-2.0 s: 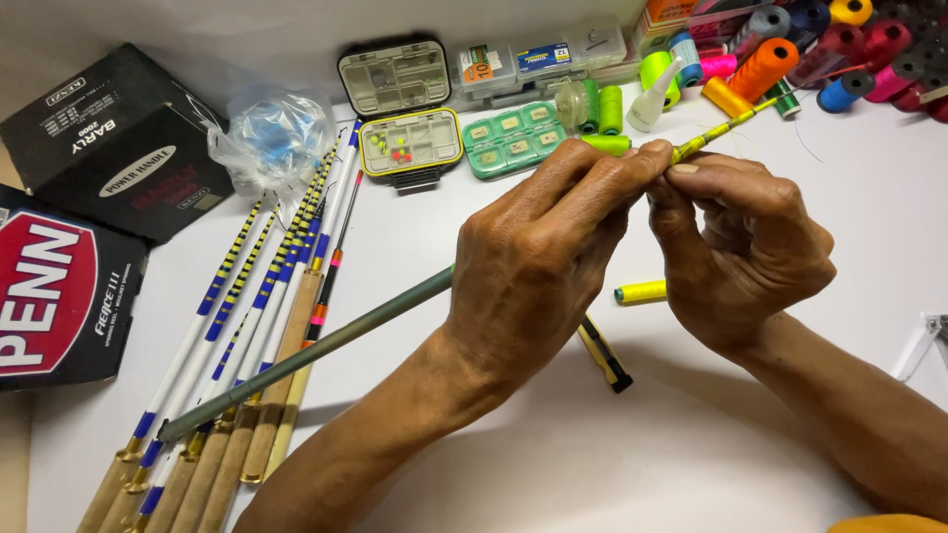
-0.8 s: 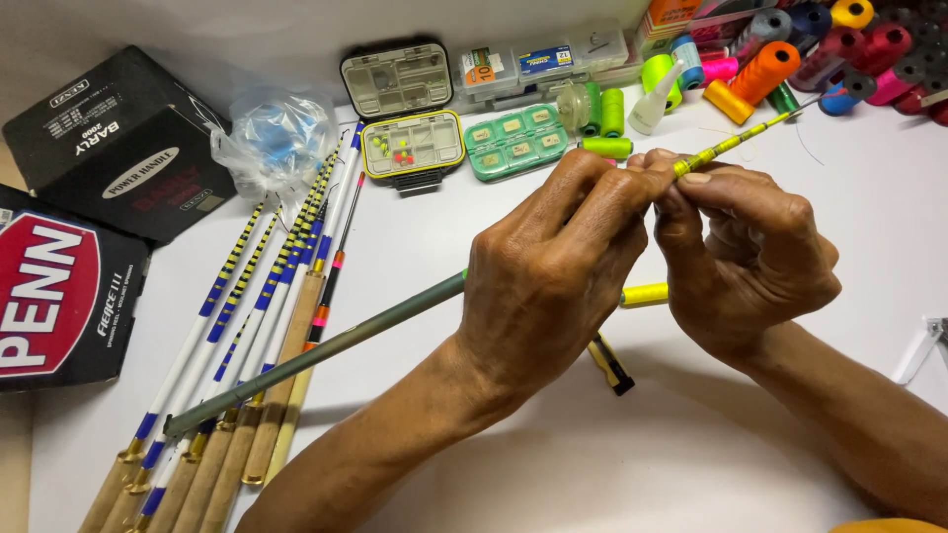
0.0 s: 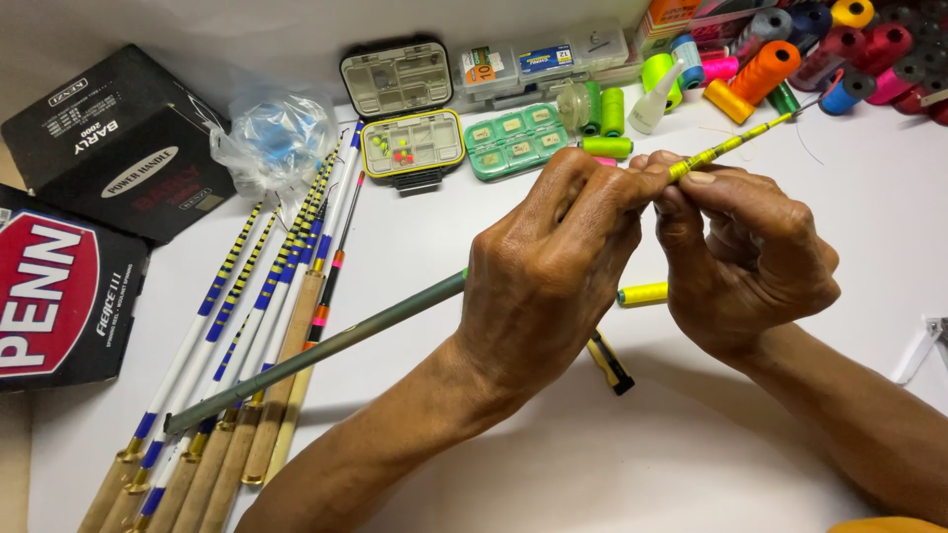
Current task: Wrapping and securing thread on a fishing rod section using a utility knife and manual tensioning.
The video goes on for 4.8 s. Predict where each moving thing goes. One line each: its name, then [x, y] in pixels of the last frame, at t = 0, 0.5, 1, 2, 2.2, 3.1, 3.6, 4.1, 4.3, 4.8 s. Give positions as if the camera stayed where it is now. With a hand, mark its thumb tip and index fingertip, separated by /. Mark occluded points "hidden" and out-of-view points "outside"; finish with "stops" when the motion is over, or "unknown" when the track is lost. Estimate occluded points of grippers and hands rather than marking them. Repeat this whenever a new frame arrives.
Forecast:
gray-green fishing rod with yellow-wrapped tip: [453, 283] [454, 285] [454, 288] [453, 282] [450, 280] [439, 282] [425, 286] [426, 291] [426, 290] [443, 295]
left hand: [632, 182]/[661, 171] [648, 182]/[665, 188] [647, 188]/[663, 180] [630, 186]/[654, 187] [625, 190]/[644, 160] [646, 192]/[628, 143] [627, 181]/[636, 108] [629, 183]/[632, 144] [624, 183]/[633, 159] [642, 210]/[654, 184]
right hand: [670, 194]/[704, 187] [671, 199]/[711, 195] [670, 190]/[691, 198] [669, 191]/[693, 194] [675, 206]/[734, 172] [679, 167]/[653, 133] [721, 162]/[726, 159] [673, 155]/[657, 156] [718, 163]/[708, 149] [710, 156]/[713, 166]

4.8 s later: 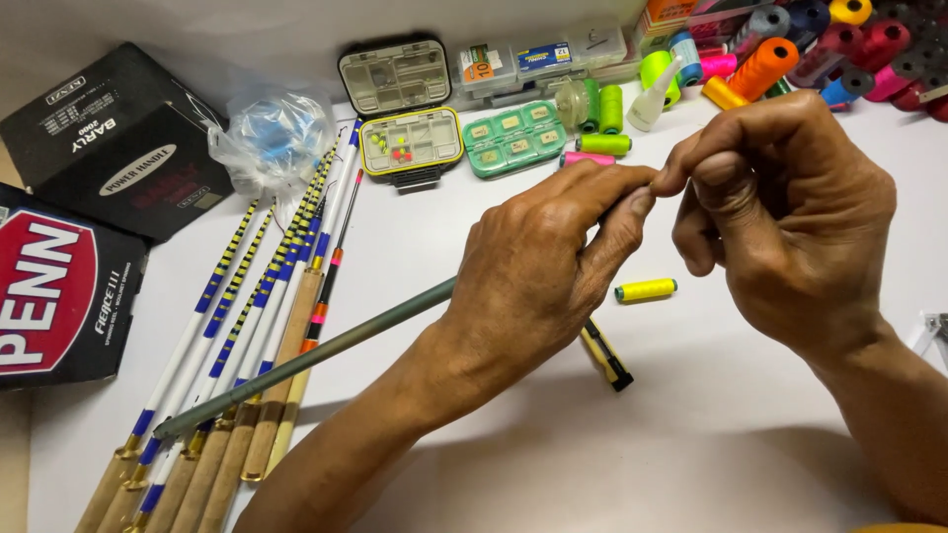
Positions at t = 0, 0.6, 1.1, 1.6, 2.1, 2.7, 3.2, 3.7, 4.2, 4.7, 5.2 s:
gray-green fishing rod with yellow-wrapped tip: [443, 292] [444, 292] [430, 284] [409, 275] [398, 266] [423, 271] [427, 270] [426, 259] [416, 260] [425, 271] [429, 273]
yellow utility knife: [603, 352] [603, 352] [603, 352] [603, 352] [606, 249] [665, 182] [658, 191] [712, 216] [633, 293] [668, 191] [669, 187]
left hand: [641, 206]/[653, 180] [647, 207]/[656, 177] [620, 179]/[642, 135] [604, 160]/[598, 160] [587, 136]/[577, 132] [612, 155]/[600, 156] [613, 156]/[602, 165] [614, 159]/[605, 162] [639, 179]/[588, 165] [613, 161]/[614, 159] [623, 167]/[618, 158]
right hand: [710, 151]/[712, 161] [721, 142]/[719, 160] [746, 200]/[734, 191] [570, 297]/[600, 268] [595, 250]/[593, 236] [677, 198]/[669, 179] [670, 200]/[656, 185] [724, 209]/[725, 192] [631, 226]/[628, 247] [670, 200]/[663, 192] [671, 198]/[665, 185]

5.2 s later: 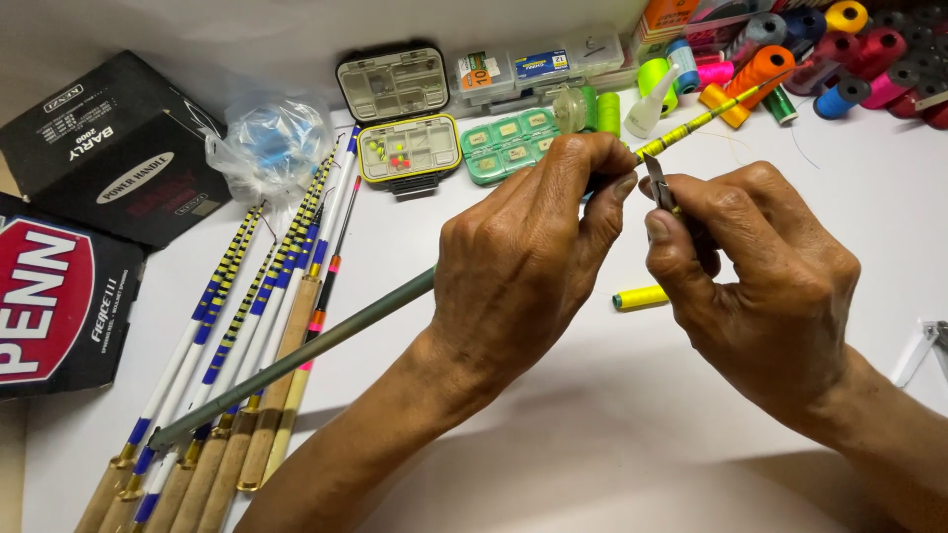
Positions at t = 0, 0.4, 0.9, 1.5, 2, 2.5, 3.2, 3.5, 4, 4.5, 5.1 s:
gray-green fishing rod with yellow-wrapped tip: [427, 281] [429, 283] [437, 278] [434, 285] [437, 283] [445, 283] [437, 280] [437, 284] [437, 287] [444, 291] [445, 291]
yellow utility knife: [665, 201] [663, 202] [668, 206] [665, 210] [662, 208] [659, 198] [754, 199] [747, 186] [764, 277] [713, 272] [721, 268]
left hand: [620, 176]/[616, 167] [621, 176]/[614, 175] [609, 176]/[616, 175] [621, 180]/[625, 185] [620, 179]/[616, 183] [613, 184]/[619, 199] [610, 205]/[609, 167] [605, 205]/[623, 167] [635, 206]/[651, 158] [638, 214]/[660, 163] [635, 216]/[657, 166]
right hand: [669, 206]/[662, 194] [662, 204]/[659, 188] [672, 210]/[665, 208] [665, 213]/[660, 207] [662, 214]/[660, 204] [664, 209]/[659, 194] [668, 195]/[676, 183] [664, 188]/[673, 194] [740, 185]/[731, 172] [703, 174]/[698, 165] [705, 174]/[695, 166]

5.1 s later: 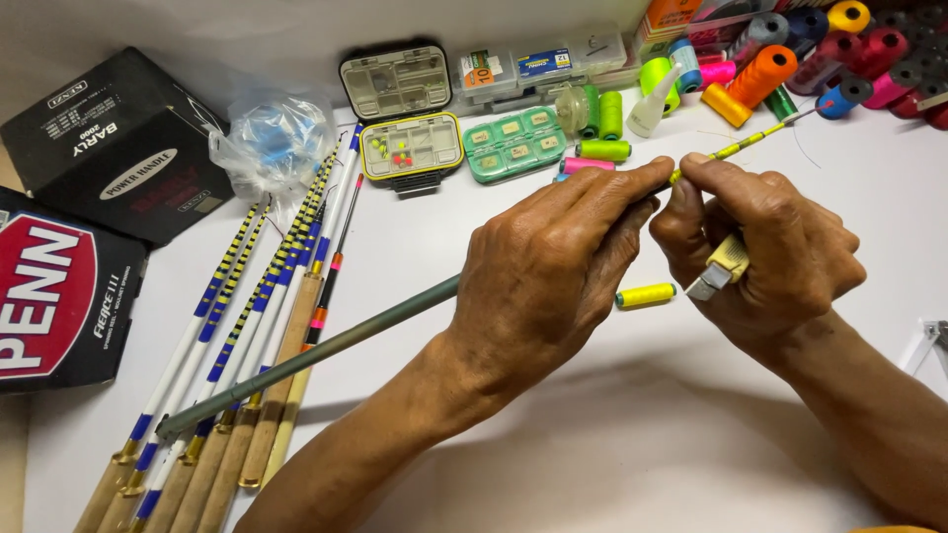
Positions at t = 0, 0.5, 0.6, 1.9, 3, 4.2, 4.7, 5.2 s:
yellow utility knife: [723, 266] [767, 241] [759, 263] [750, 273] stops
left hand: [637, 215]/[660, 165] [644, 202]/[659, 155] [638, 198]/[656, 153] [638, 196]/[666, 159] [629, 206]/[665, 180] [625, 195]/[659, 178] [633, 198]/[651, 196] [620, 197]/[650, 198]
right hand: [707, 173]/[697, 166] [739, 175]/[711, 153] [712, 187]/[721, 181] [675, 195]/[706, 193] [670, 193]/[699, 189] [678, 195]/[699, 189] [668, 209]/[692, 201] [672, 208]/[711, 194]

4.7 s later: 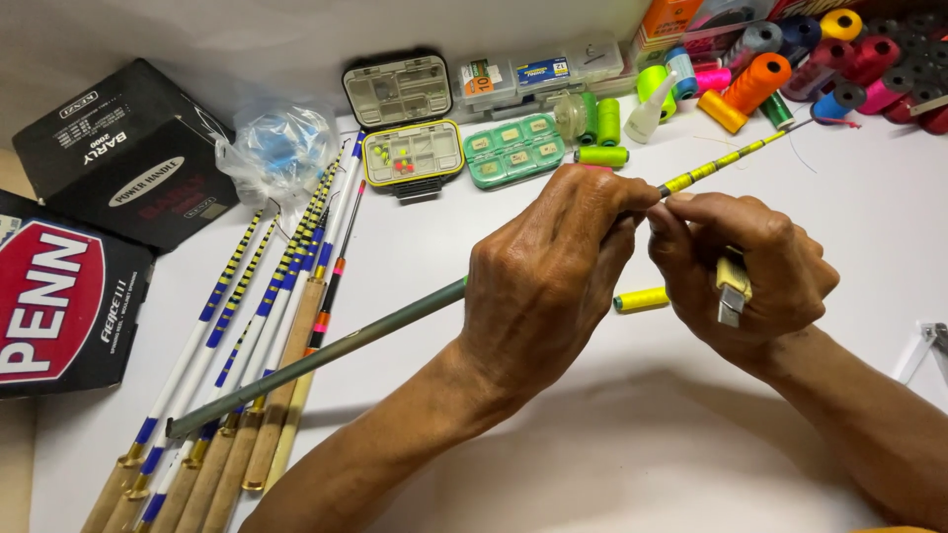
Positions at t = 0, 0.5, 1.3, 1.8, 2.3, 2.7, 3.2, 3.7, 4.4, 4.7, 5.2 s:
gray-green fishing rod with yellow-wrapped tip: [455, 292] [456, 292] [439, 277] [435, 283] [439, 285] [393, 311] [475, 268] [538, 235] [395, 319] stops
yellow utility knife: [732, 283] [736, 280] [609, 308] [629, 313] [579, 324] stops
left hand: [627, 203]/[644, 201] [615, 202]/[644, 203] [613, 185]/[630, 136] [629, 193]/[633, 143] [632, 198]/[641, 146] [576, 237]/[571, 206] [567, 230]/[554, 226] [554, 238]/[547, 233] [573, 240]/[570, 232] [574, 247]/[569, 229] [569, 243]/[572, 240]
right hand: [663, 214]/[686, 206] [667, 213]/[704, 199] [616, 317]/[591, 298] [557, 339]/[516, 345] [673, 193]/[652, 178] [650, 175]/[630, 169] [764, 94]/[747, 102] [831, 68]/[798, 82] [602, 217]/[590, 207] [627, 197]/[596, 195] [669, 186]/[614, 177]

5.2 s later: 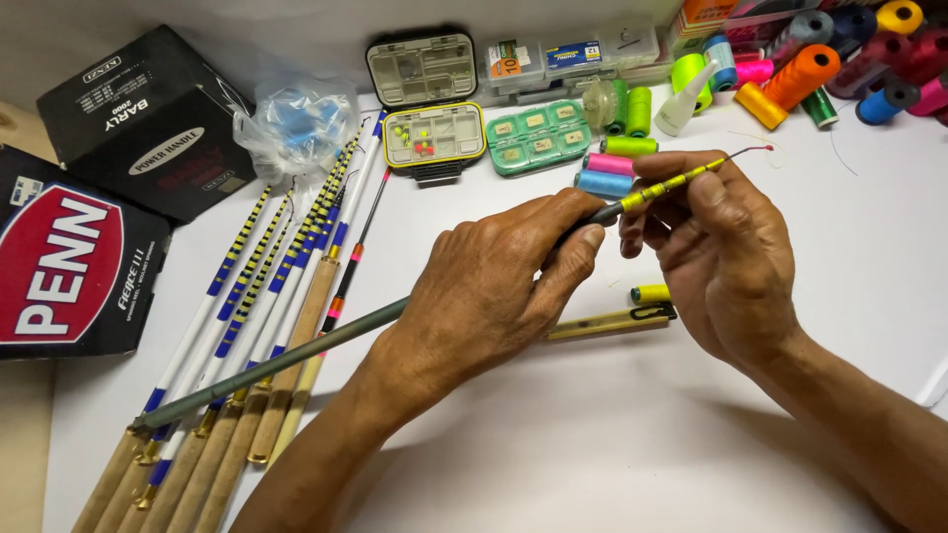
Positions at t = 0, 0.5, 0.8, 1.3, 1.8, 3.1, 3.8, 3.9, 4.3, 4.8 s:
gray-green fishing rod with yellow-wrapped tip: [403, 308] [401, 314] [400, 312] [397, 313] [382, 304] [482, 232] [487, 229] [486, 230] [475, 225] [431, 258]
small yellow thread spool: [652, 293] [652, 293] [652, 293] [652, 293] [652, 293] [629, 212] [621, 230] [620, 233] [613, 249] [613, 249]
left hand: [592, 237]/[594, 235] [593, 241]/[579, 254] [589, 235]/[584, 252] [586, 237]/[577, 255] [582, 219]/[575, 224] [563, 262]/[555, 234] [558, 255]/[552, 227] [561, 254]/[554, 223] [538, 246]/[540, 220] [542, 194]/[558, 219]
right hand: [703, 182]/[642, 170] [626, 228]/[622, 204] [673, 204]/[622, 201] [652, 212]/[624, 199] [646, 229]/[651, 221] [647, 235]/[648, 212] [595, 278]/[572, 248] [606, 254]/[604, 249] [682, 147]/[679, 161] [623, 231]/[628, 223]

